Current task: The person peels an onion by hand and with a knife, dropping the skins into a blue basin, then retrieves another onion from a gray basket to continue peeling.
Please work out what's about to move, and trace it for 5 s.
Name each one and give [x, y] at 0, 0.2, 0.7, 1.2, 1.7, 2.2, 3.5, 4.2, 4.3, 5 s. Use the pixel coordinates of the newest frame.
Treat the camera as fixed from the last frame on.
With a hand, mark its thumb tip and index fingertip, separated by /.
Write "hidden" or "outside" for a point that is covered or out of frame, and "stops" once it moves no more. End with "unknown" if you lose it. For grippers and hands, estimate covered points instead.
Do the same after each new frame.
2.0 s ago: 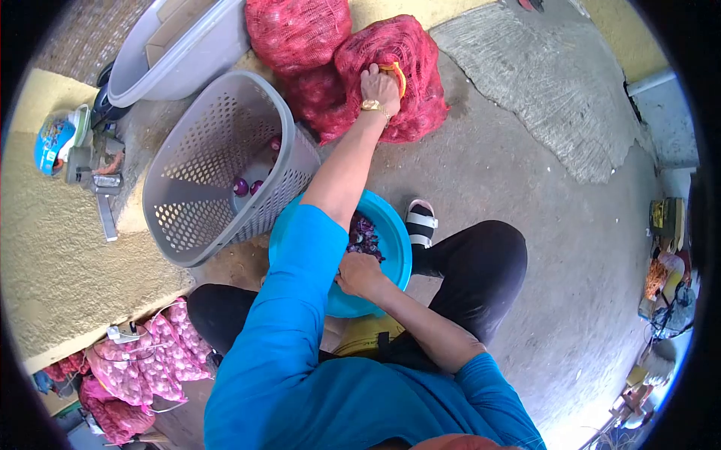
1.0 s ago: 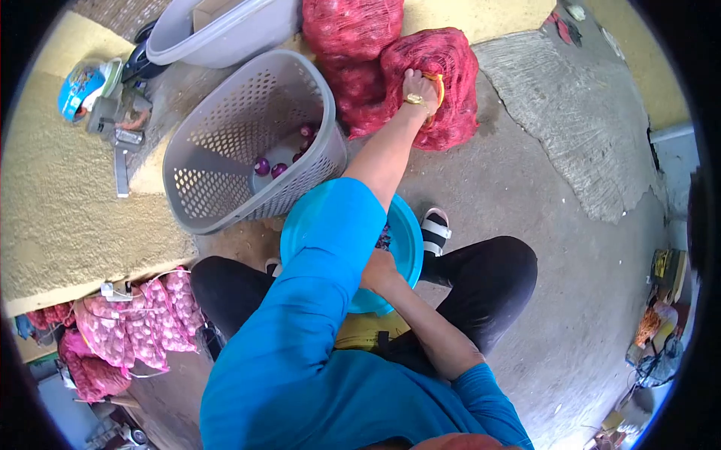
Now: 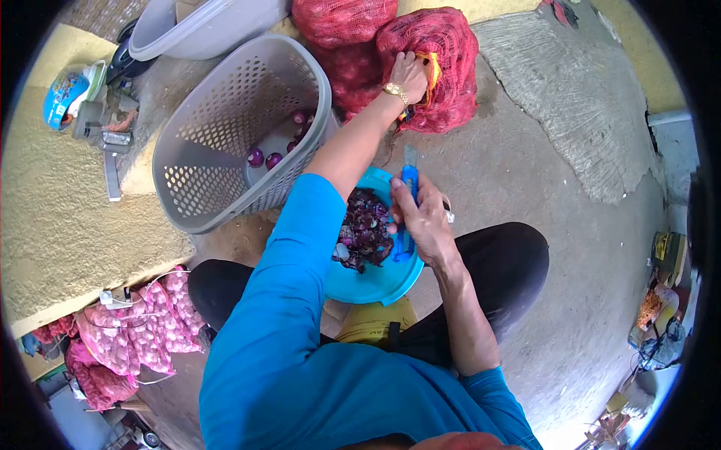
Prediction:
red mesh onion sack with yellow band: [434, 71] [434, 71] [434, 71] [434, 71] [434, 71] [436, 66] [410, 86] [420, 96] [421, 102] [418, 121]
blue utility knife: [407, 202] [399, 199] [385, 208] [354, 246] [352, 211] [420, 119] [422, 85] [450, 89] [453, 96] [358, 61]
large red onion: hidden hidden [419, 72] [310, 214] [281, 252] [293, 243] [289, 243] [303, 236] [306, 234] [297, 240]
left hand: [421, 79]/[425, 70] [417, 81]/[423, 71] [419, 85]/[411, 66] [322, 217]/[307, 195] [264, 250]/[281, 228] [279, 233]/[299, 219] [270, 232]/[289, 218] [290, 226]/[302, 218] [294, 223]/[306, 217] [284, 229]/[297, 219]
right hand: [393, 181]/[393, 190] [391, 173]/[384, 182] [372, 182]/[363, 190] [337, 215]/[331, 224] [325, 194]/[329, 194] [417, 94]/[411, 109] [407, 43]/[403, 68] [436, 39]/[430, 61] [429, 48]/[422, 72] [339, 13]/[336, 33]

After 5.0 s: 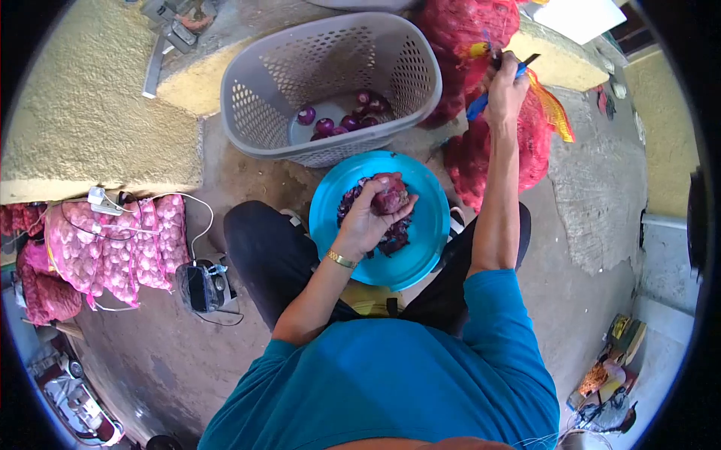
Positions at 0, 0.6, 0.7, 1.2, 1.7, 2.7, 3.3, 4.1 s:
red mesh onion sack with yellow band: [496, 144] [483, 132] [474, 126] [458, 133] [490, 130] [491, 134] [469, 135] [460, 135]
blue utility knife: [500, 87] [463, 60] [456, 55] [462, 65] [518, 67] [490, 69] [441, 61] [463, 71]
large red onion: [388, 195] [387, 186] [382, 181] [371, 174] [365, 185] [384, 191] stops
left hand: [383, 180]/[393, 177] [379, 168]/[395, 166] [372, 161]/[391, 161] [360, 156]/[384, 156] [354, 168]/[375, 168] [377, 175]/[393, 174] stops
right hand: [507, 51]/[496, 60] [455, 31]/[451, 49] [445, 24]/[440, 42] [453, 35]/[434, 40] [533, 40]/[516, 40] [489, 31]/[473, 46] [433, 27]/[418, 39] [457, 42]/[447, 58]

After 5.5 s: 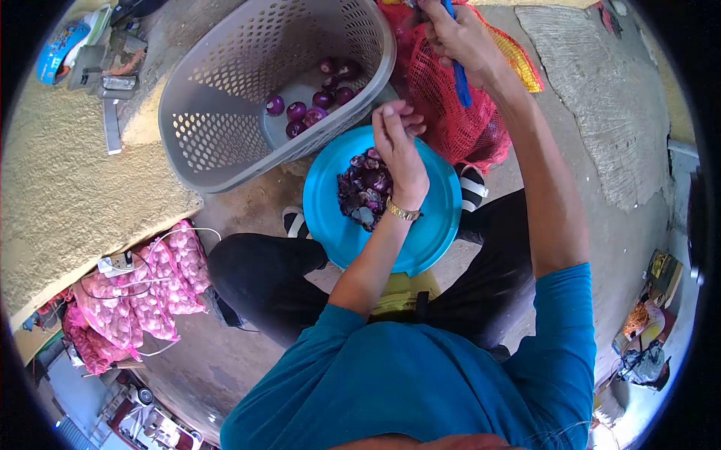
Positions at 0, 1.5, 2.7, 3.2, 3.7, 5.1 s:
red mesh onion sack with yellow band: [454, 99] [463, 66] [448, 23] [419, 26] [441, 40] [446, 45]
blue utility knife: [455, 47] [490, 16] [510, 4] outside [510, 13] [493, 40]
left hand: [389, 108]/[402, 103] [437, 61]/[445, 62] outside outside [403, 32]/outside [425, 7]/outside
right hand: outside/[430, 25] [474, 9]/[468, 5] outside outside outside [469, 59]/[477, 17]

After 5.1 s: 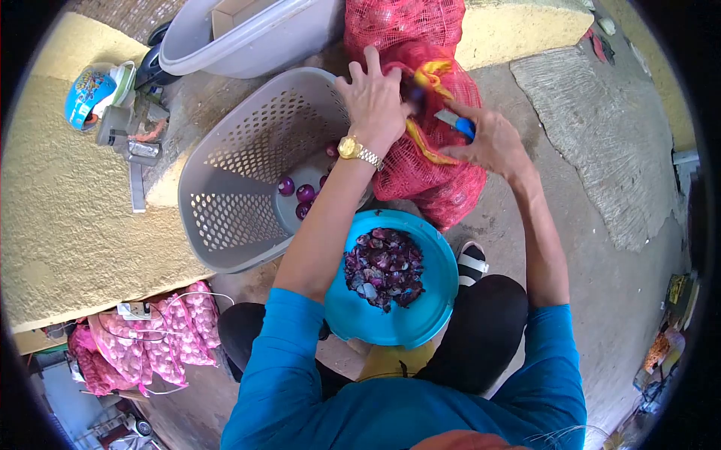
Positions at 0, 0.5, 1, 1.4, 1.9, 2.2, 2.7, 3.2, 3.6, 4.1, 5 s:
red mesh onion sack with yellow band: [430, 135] [430, 148] [423, 165] stops
blue utility knife: [469, 129] [513, 152] [425, 267] [416, 263] [408, 247] [397, 270] [379, 323] [358, 313] [359, 307] [369, 293] [363, 298]
large red onion: hidden hidden hidden hidden hidden hidden [330, 336] [311, 311] [320, 303] [328, 298] [325, 290]
left hand: [404, 103]/[395, 76] [395, 110]/[395, 102] [380, 285]/[370, 273] [385, 270]/[371, 249] [375, 282]/[357, 266] [367, 304]/[350, 276] [320, 357]/[326, 296] [274, 303]/[314, 281] [284, 287]/[322, 276] [291, 283]/[326, 268] [292, 280]/[316, 271]
right hand: [444, 156]/[453, 105] [469, 134]/[474, 119] [404, 266]/[422, 243] [408, 273]/[413, 254] [390, 257]/[398, 232] [375, 286]/[377, 261] [341, 324]/[345, 296] [315, 340]/[338, 295] [317, 330]/[346, 293] [322, 310]/[357, 282] [322, 301]/[353, 285]

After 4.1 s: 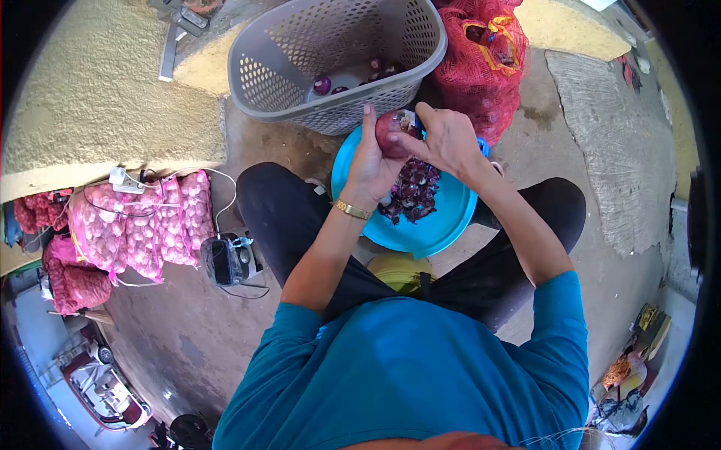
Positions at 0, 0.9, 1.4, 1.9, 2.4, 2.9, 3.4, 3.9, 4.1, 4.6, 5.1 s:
blue utility knife: [439, 133] [420, 152] [419, 152] [426, 134] [431, 133] [435, 132] [439, 131] [438, 147] [438, 154] [430, 158] [432, 146]
large red onion: [395, 134] [383, 139] [380, 143] [388, 141] [386, 132] [389, 141] [395, 136] [394, 138] [392, 134] [384, 122] [391, 124]
left hand: [366, 108]/[401, 107] [355, 119]/[377, 120] [356, 125]/[380, 122] [374, 114]/[392, 117] [363, 115]/[380, 115] [371, 117]/[382, 121] [378, 108]/[394, 115] [382, 112]/[392, 111] [380, 110]/[391, 100] [387, 113]/[373, 98] [368, 99]/[393, 102]
right hand: [391, 141]/[426, 125] [382, 143]/[409, 142] [380, 147]/[405, 146] [384, 142]/[409, 126] [386, 135]/[408, 141] [388, 134]/[412, 135] [395, 128]/[416, 126] [397, 114]/[408, 135] [399, 110]/[412, 146] [400, 112]/[403, 144] [397, 123]/[415, 131]

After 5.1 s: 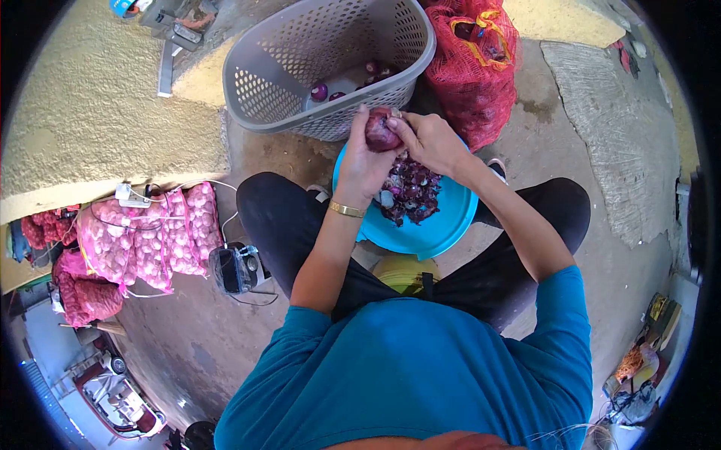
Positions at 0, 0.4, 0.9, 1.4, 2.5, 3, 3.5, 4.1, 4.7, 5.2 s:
blue utility knife: [424, 148] [425, 138] [435, 145] [444, 151] [434, 130] [444, 121] [436, 124] [440, 126] stops
large red onion: [382, 129] [387, 126] [383, 130] [346, 125] [369, 131] [392, 125] [390, 134] [394, 139] stops
left hand: [357, 106]/[382, 107] [361, 110]/[386, 107] [357, 110]/[379, 104] [318, 110]/[337, 103] [340, 106]/[372, 107] [358, 105]/[390, 99] [351, 105]/[395, 108] [358, 104]/[401, 117] [367, 109]/[402, 115] [370, 107]/[405, 117]
right hand: [387, 128]/[408, 135] [380, 137]/[411, 127] [393, 116]/[403, 132] [407, 177]/[431, 142] [410, 130]/[415, 127] [396, 150]/[430, 117] [388, 156]/[424, 122] [390, 161]/[429, 125] [389, 157]/[425, 126] [390, 151]/[423, 124]

